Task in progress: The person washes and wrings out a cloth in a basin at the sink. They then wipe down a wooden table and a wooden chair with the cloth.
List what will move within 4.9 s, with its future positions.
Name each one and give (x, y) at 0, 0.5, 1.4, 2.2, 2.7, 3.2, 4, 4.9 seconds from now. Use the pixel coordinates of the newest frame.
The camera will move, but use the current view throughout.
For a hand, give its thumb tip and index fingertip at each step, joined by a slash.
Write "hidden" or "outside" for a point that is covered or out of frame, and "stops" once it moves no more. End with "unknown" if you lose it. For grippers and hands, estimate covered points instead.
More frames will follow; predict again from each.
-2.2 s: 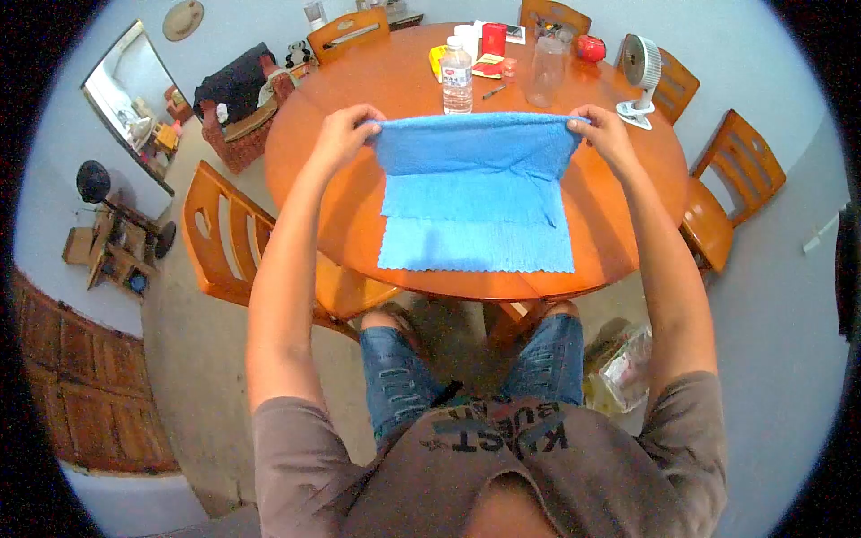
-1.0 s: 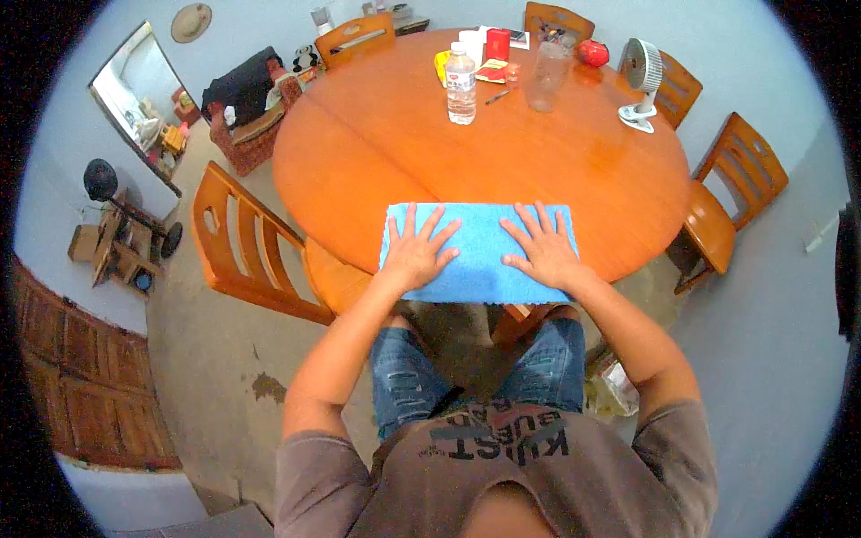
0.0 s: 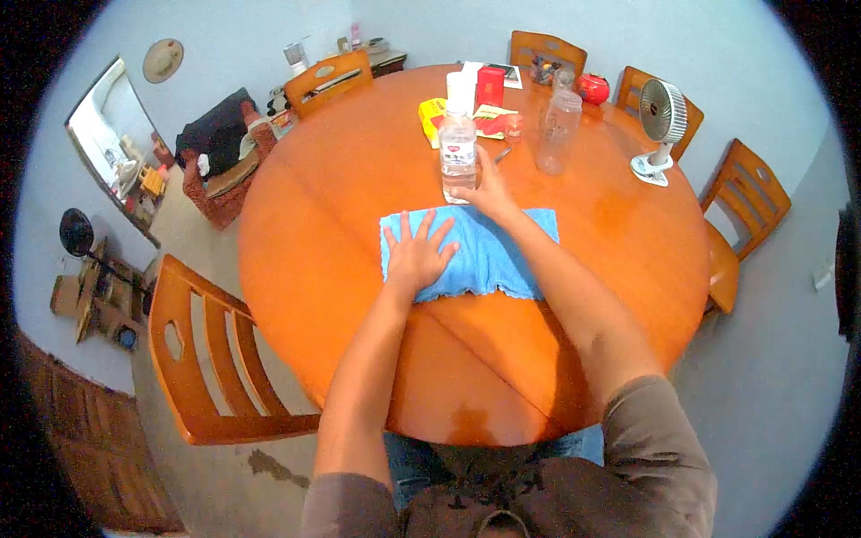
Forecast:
blue cleaning cloth: (471, 252) (460, 250) (465, 250) (457, 185) (468, 240) (517, 356) (524, 234) (532, 254)
plastic water bottle with white cap and label: (459, 155) (478, 124) stops
left hand: (456, 244)/(450, 216) (454, 241)/(449, 212) (457, 267)/(446, 232) (444, 182)/(440, 165) (457, 248)/(449, 223) (501, 382)/(502, 343) (516, 242)/(514, 216) (520, 267)/(511, 235)
right hand: (454, 186)/(473, 146) (468, 147)/(489, 127) (486, 265)/(492, 227) (464, 193)/(478, 173) (487, 252)/(489, 220) (540, 380)/(535, 343) (539, 244)/(541, 219) (551, 269)/(550, 237)

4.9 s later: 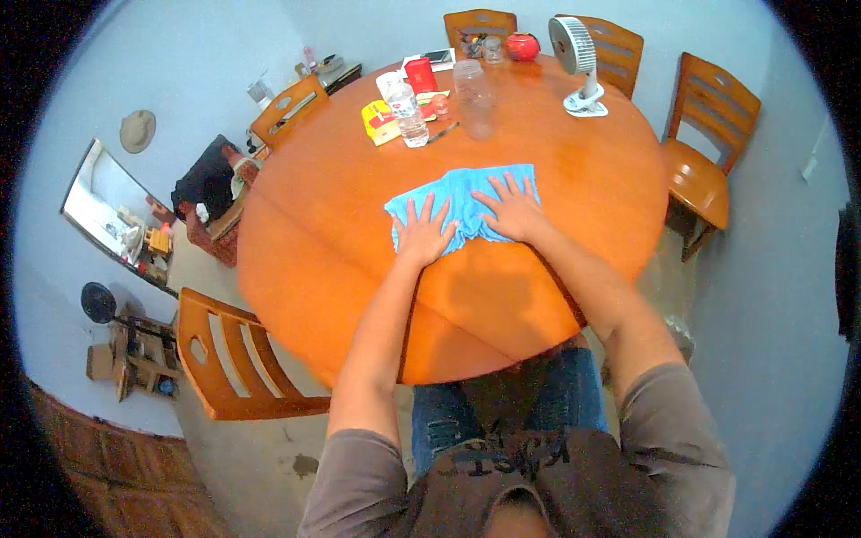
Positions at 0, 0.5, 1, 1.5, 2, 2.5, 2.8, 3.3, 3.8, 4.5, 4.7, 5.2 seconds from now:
blue cleaning cloth: (465, 207) (483, 301) (486, 275) (478, 194) (475, 193) (470, 287) (437, 334) (360, 300) (315, 263) (290, 236) (290, 237) (301, 266)
left hand: (457, 221)/(446, 197) (460, 334)/(453, 294) (482, 295)/(475, 259) (478, 199)/(468, 176) (477, 205)/(466, 182) (472, 310)/(459, 274) (444, 360)/(427, 325) (366, 318)/(350, 292) (318, 273)/(304, 254) unknown
right hand: (484, 215)/(478, 189) (524, 315)/(512, 277) unknown

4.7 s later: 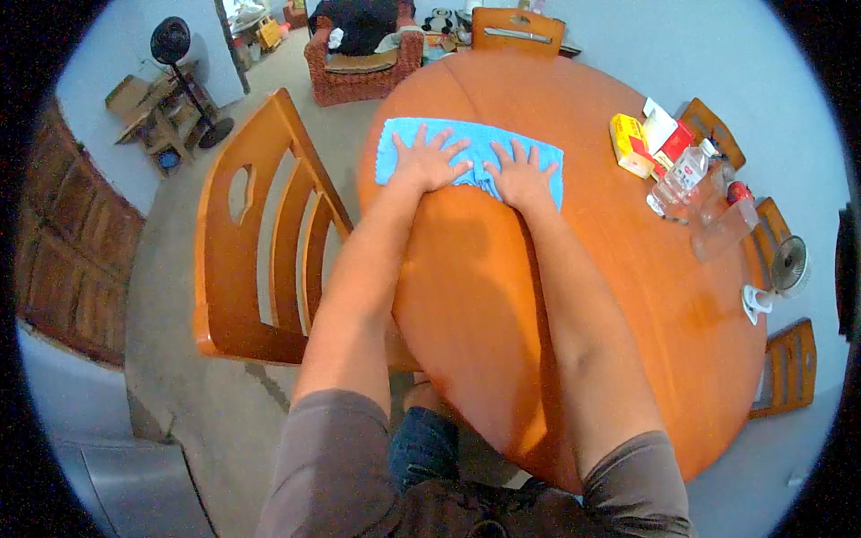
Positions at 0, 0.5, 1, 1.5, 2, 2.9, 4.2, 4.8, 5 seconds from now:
blue cleaning cloth: (472, 157) (475, 212) (500, 325) (521, 416) (482, 345) (429, 181) (461, 354) (472, 363) (462, 371)
left hand: (471, 164)/(466, 137) (472, 225)/(465, 189) (495, 351)/(493, 301) (518, 448)/(524, 406) (473, 357)/(478, 325) (410, 180)/(412, 160) (440, 368)/(429, 339) (445, 368)/(428, 337) (441, 377)/(427, 345)
right hand: (487, 162)/(498, 141) (496, 222)/(507, 190) (522, 347)/(531, 301) (538, 440)/(552, 396) (496, 363)/(508, 317) (428, 191)/(438, 162) (465, 368)/(469, 331) (471, 377)/(475, 342) (467, 382)/(470, 346)

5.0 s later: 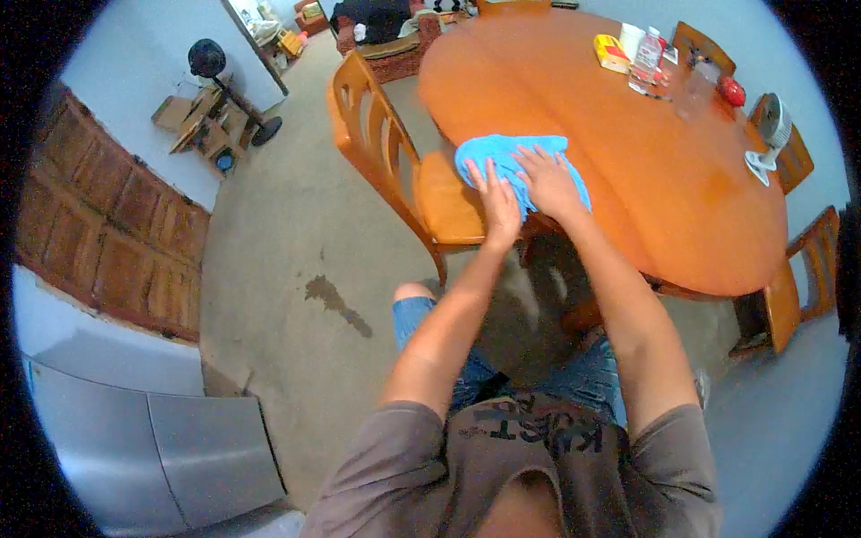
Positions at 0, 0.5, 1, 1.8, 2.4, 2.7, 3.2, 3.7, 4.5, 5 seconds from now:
blue cleaning cloth: (515, 168) (431, 177) (358, 136) (356, 102) (360, 106) (361, 111) (342, 132) (341, 134) (333, 135) (348, 146)
left hand: (502, 176)/(488, 153) (420, 191)/(413, 160) (351, 140)/(345, 116) (348, 91)/(349, 80) (349, 82)/(350, 67) (352, 96)/(349, 85) (338, 126)/(334, 103) (341, 132)/(333, 110) (337, 122)/(325, 109) (346, 134)/(331, 120)
right hand: (519, 172)/(517, 151) (446, 185)/(442, 166) (375, 146)/(373, 131) (354, 97)/(349, 97) (350, 99)/(344, 103) (351, 114)/(352, 123) (330, 143)/(328, 144) (345, 137)/(339, 145) (342, 140)/(339, 150) (356, 149)/(355, 154)

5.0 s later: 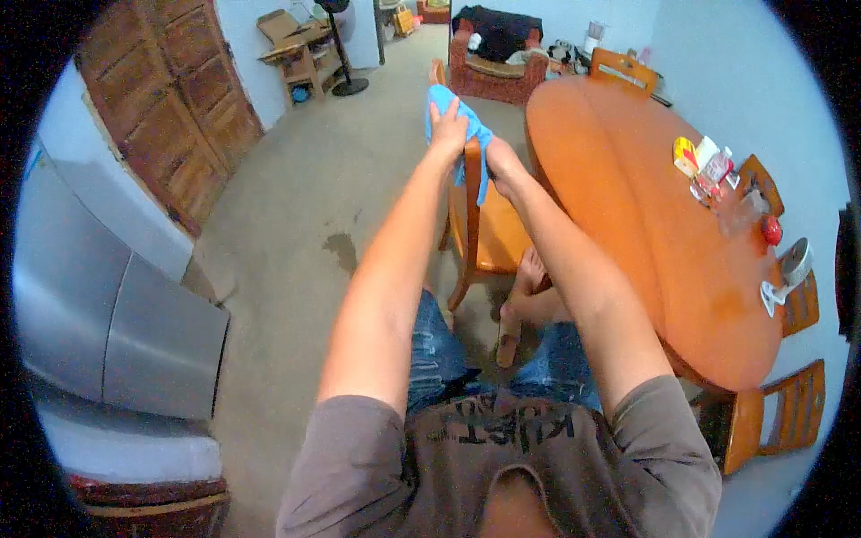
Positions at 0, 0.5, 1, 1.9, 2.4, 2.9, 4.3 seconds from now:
blue cleaning cloth: (463, 124) (453, 110) (442, 89) (438, 94) (436, 100) (439, 94) (480, 88)
left hand: (467, 113)/(456, 96) (455, 106)/(427, 83) (446, 81)/(426, 72) (437, 72)/(432, 72) (447, 88)/(426, 73) (446, 79)/(430, 66) (483, 84)/(482, 53)
right hand: (471, 128)/(464, 133) (461, 114)/(447, 121) (445, 79)/(441, 77) (440, 106)/(446, 88) (430, 117)/(442, 89) (434, 102)/(445, 85) (480, 100)/(472, 82)

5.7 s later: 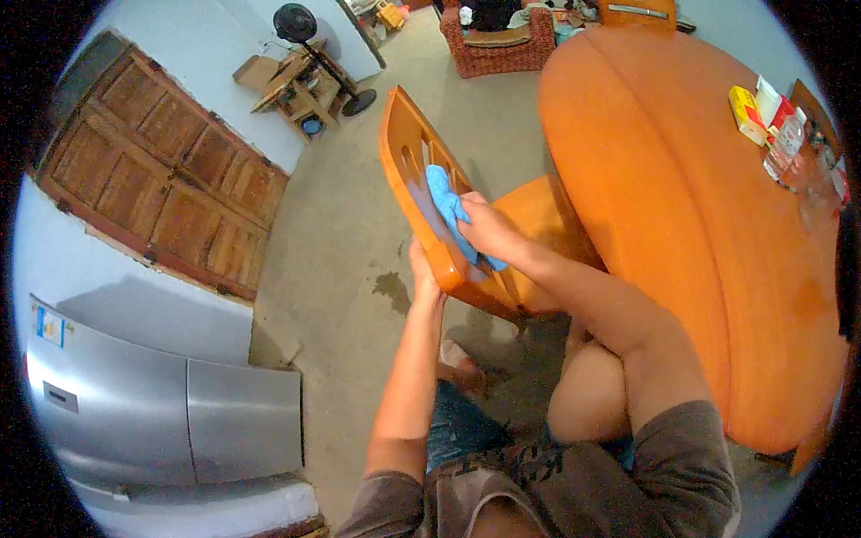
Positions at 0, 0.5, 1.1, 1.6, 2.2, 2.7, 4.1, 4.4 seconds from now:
blue cleaning cloth: (451, 210) (434, 166) (460, 200) (518, 257) (465, 327) (470, 294) (440, 274) (413, 200)
left hand: (432, 224)/(438, 217) (426, 171)/(431, 166) (437, 201)/(439, 193) (406, 287)/(405, 272) (424, 336)/(403, 322) (471, 314)/(472, 311) (443, 297)/(425, 283) (400, 217)/(381, 197)
right hand: (456, 217)/(452, 207) (441, 158)/(440, 153) (463, 197)/(463, 190) (499, 217)/(497, 216) (495, 343)/(484, 279) (516, 282)/(498, 278) (489, 255)/(458, 243) (445, 188)/(422, 168)

